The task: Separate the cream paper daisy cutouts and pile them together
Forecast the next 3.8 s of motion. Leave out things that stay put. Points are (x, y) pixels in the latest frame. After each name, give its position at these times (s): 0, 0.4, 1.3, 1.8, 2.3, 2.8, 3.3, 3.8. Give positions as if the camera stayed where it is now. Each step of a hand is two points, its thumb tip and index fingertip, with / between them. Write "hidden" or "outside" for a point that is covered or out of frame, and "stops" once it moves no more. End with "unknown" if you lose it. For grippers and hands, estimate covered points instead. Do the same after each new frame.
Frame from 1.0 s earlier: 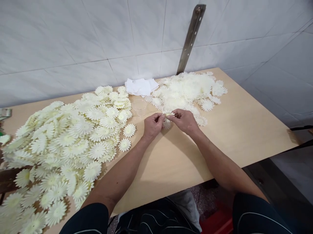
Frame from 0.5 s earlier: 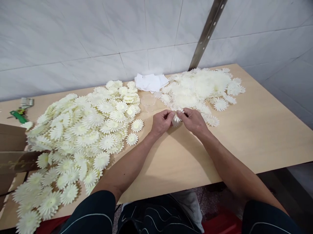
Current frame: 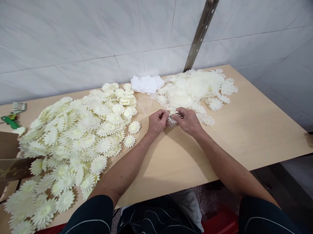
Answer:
left hand: (172, 109)/(170, 115) (168, 107)/(166, 114) (170, 109)/(169, 116) (171, 115)/(166, 122) (172, 116)/(167, 123) (172, 115)/(171, 121) (171, 115)/(167, 123) (172, 115)/(171, 121)
right hand: (170, 114)/(174, 117) (168, 117)/(174, 119) (187, 99)/(185, 99) (149, 115)/(150, 114) (141, 110)/(145, 112) (148, 94)/(152, 100) (146, 114)/(147, 114) (155, 97)/(158, 97)

